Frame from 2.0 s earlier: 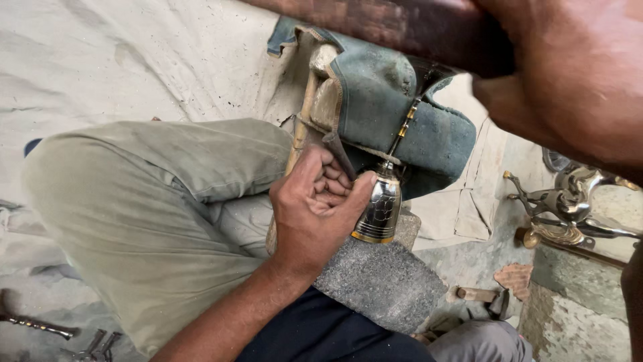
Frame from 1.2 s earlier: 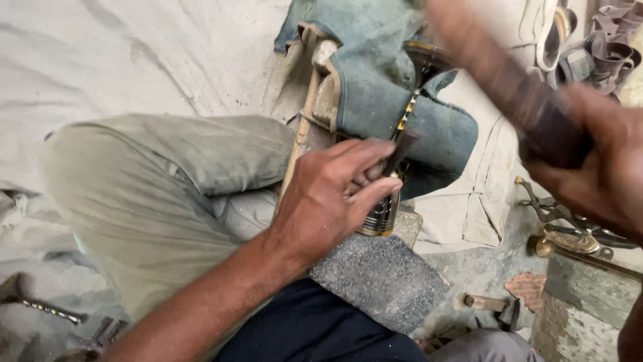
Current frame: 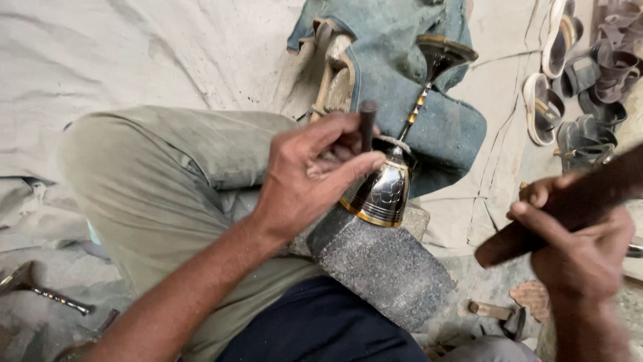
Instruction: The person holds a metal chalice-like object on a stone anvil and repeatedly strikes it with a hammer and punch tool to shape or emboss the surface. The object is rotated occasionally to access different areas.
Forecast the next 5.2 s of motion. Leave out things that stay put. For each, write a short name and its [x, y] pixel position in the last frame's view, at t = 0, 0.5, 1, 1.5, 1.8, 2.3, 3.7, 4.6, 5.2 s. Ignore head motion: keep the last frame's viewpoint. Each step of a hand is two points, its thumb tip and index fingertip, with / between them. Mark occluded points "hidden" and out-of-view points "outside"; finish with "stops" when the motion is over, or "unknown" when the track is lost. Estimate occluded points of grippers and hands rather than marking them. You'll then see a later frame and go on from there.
wooden mallet stick: [568, 206] [540, 47] [526, 35] [581, 34] [402, 69] [575, 94] [545, 235] [505, 108] [553, 110]
metal punch chisel: [367, 129] [362, 132] [350, 143] [339, 159] [358, 152] [406, 156] [445, 204] [357, 157] [407, 161]
left hand: [379, 155]/[378, 130] [379, 162]/[374, 136] [374, 165]/[359, 154] [371, 173]/[350, 170] [379, 175]/[362, 173] [406, 188]/[402, 147] [413, 218]/[450, 189] [383, 179]/[360, 172] [410, 191]/[405, 153]
right hand: [524, 209]/[559, 188] [524, 110]/[540, 49] [479, 93]/[475, 40] [506, 101]/[508, 60] [467, 98]/[466, 59] [524, 169]/[537, 149] [481, 250]/[492, 248] [533, 161]/[543, 129] [518, 178]/[522, 152]

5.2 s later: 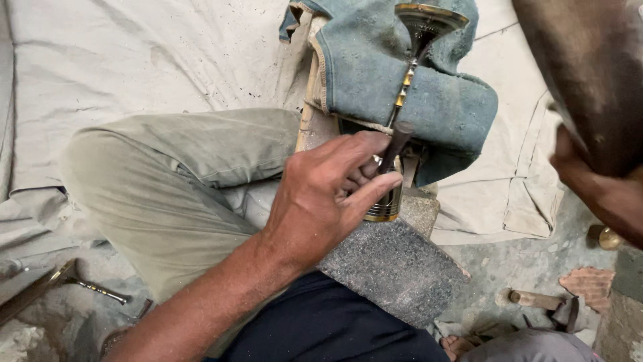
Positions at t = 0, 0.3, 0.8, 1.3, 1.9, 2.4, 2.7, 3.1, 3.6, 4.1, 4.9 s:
wooden mallet stick: [588, 70] [536, 164] [571, 242] [540, 218] [504, 183] [541, 104] [435, 78] [444, 117] [514, 122] [566, 211] [377, 130]
metal punch chisel: [394, 149] [428, 166] [443, 185] [449, 196] [434, 177] [345, 157] [338, 160] [368, 158] [417, 153] [444, 192] [341, 143]
black and gold metal goblet: [392, 121] [392, 121] [392, 121] [392, 121] [392, 121] [392, 121] [392, 121] [392, 121] [392, 121] [392, 121] [371, 164]
left hand: [399, 183]/[390, 140] [408, 195]/[417, 159] [424, 209]/[447, 176] [421, 208]/[463, 181] [406, 198]/[428, 167] [373, 172]/[350, 169] [372, 172]/[342, 176] [388, 178]/[368, 160] [412, 185]/[411, 144] [410, 214]/[430, 187] [336, 150]/[351, 122]
right hand: [545, 156]/[549, 125] [536, 218]/[554, 194] [500, 233]/[515, 232] [475, 223]/[488, 223] [508, 221]/[513, 213] [535, 174]/[548, 151] [542, 111]/[541, 76] [542, 126]/[517, 100] [527, 187]/[535, 159] [499, 219]/[514, 213] [401, 178]/[402, 155]

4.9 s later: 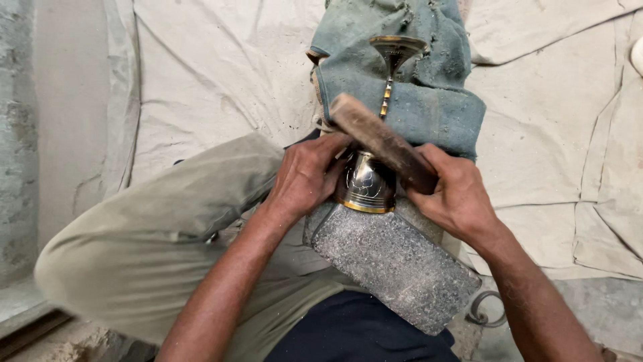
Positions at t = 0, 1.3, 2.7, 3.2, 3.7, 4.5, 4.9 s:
wooden mallet stick: [382, 143] [493, 216] [518, 222] [500, 207] [507, 156] [396, 112] [393, 91]
metal punch chisel: [347, 154] [357, 204] [437, 192] [433, 188] [416, 167] [338, 165] [355, 160]
black and gold metal goblet: [370, 169] [375, 120] stops
left hand: [343, 160]/[353, 135] [340, 213]/[345, 193] [411, 173]/[446, 176] [401, 179]/[434, 182] [398, 190]/[414, 159] [365, 174]/[345, 169] [375, 173]/[354, 159]
right hand: [407, 186]/[407, 165] [453, 222]/[460, 211] [473, 233]/[483, 229] [491, 227]/[502, 211] [513, 209]/[524, 183] [505, 126]/[474, 81] [500, 126]/[482, 102]

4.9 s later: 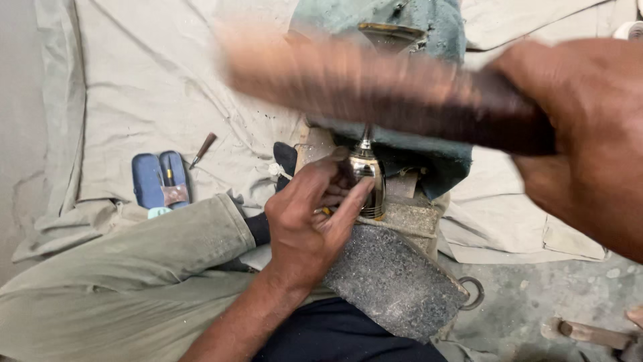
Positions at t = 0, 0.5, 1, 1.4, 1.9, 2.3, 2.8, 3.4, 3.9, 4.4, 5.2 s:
wooden mallet stick: [387, 88] [479, 135] [497, 158] [480, 183] [549, 171] [573, 110] [488, 73] [415, 99] [450, 94] [484, 161] [492, 248]
metal punch chisel: [345, 169] [383, 160] [410, 168] [418, 176] [398, 154] [404, 153] [360, 152] [338, 158] [368, 153] [418, 162] [434, 212]
left hand: [366, 184]/[344, 168] [384, 190]/[377, 152] [392, 199]/[401, 165] [392, 207]/[407, 176] [386, 184]/[398, 143] [391, 182]/[403, 146] [370, 180]/[356, 148] [363, 173]/[338, 160] [378, 179]/[363, 149] [401, 190]/[408, 156] [425, 186]/[439, 198]
right hand: [504, 134]/[486, 107] [526, 178]/[509, 150] [502, 212]/[504, 195] [478, 226]/[484, 209] [484, 218]/[499, 198] [495, 168]/[512, 142] [499, 131]/[494, 99] [517, 135]/[502, 98] [510, 126]/[507, 99] [497, 217]/[500, 191] [451, 229]/[466, 231]

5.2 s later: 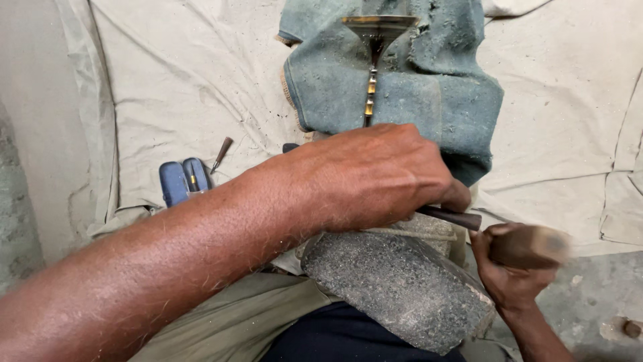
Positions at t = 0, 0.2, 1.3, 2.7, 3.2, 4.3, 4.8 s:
wooden mallet stick: [527, 246] [502, 237] [549, 78] [626, 156] [507, 213] [581, 226] [603, 157]
metal punch chisel: [447, 215] [446, 218] [346, 155] [407, 142] [452, 196] [449, 198] [418, 149]
left hand: [434, 188]/[453, 199] [446, 195]/[464, 211] [364, 187]/[346, 143] [406, 178]/[417, 127] [429, 176]/[463, 183] [444, 182]/[434, 190] [398, 180]/[412, 138]
right hand: [479, 226]/[496, 228] [469, 234]/[483, 230] [545, 175]/[574, 118] [539, 182]/[580, 142] [474, 225]/[488, 218] [487, 222]/[505, 215] [524, 177]/[539, 156]

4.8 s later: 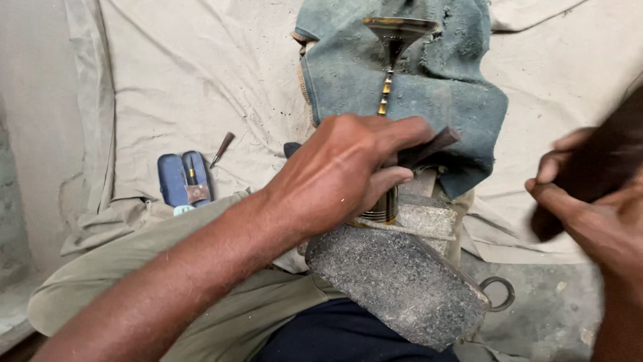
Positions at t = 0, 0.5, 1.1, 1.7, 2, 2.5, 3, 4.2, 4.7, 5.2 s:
wooden mallet stick: [598, 166] [515, 55] outside [489, 88] [418, 29] [397, 76] [613, 168] [604, 212] [583, 237] [489, 234]
metal punch chisel: [427, 150] [371, 141] [386, 126] [393, 127] [353, 134] [337, 157] [426, 147] [433, 154] [461, 192] [451, 211]
left hand: [406, 179]/[422, 139] [383, 172]/[365, 138] [391, 165]/[383, 117] [393, 166]/[392, 117] [375, 158]/[355, 135] [367, 166]/[343, 167] [403, 183]/[426, 145] [410, 188]/[434, 145] [433, 211]/[476, 175] [448, 193]/[438, 208]
right hand: [523, 183]/[538, 162] [545, 104]/[525, 72] [559, 114]/[570, 78] [572, 116]/[556, 69] [552, 87]/[513, 29] [546, 109]/[517, 69] [533, 196]/[556, 165] [532, 229]/[544, 219] [505, 235]/[521, 232] [456, 258]/[470, 252]

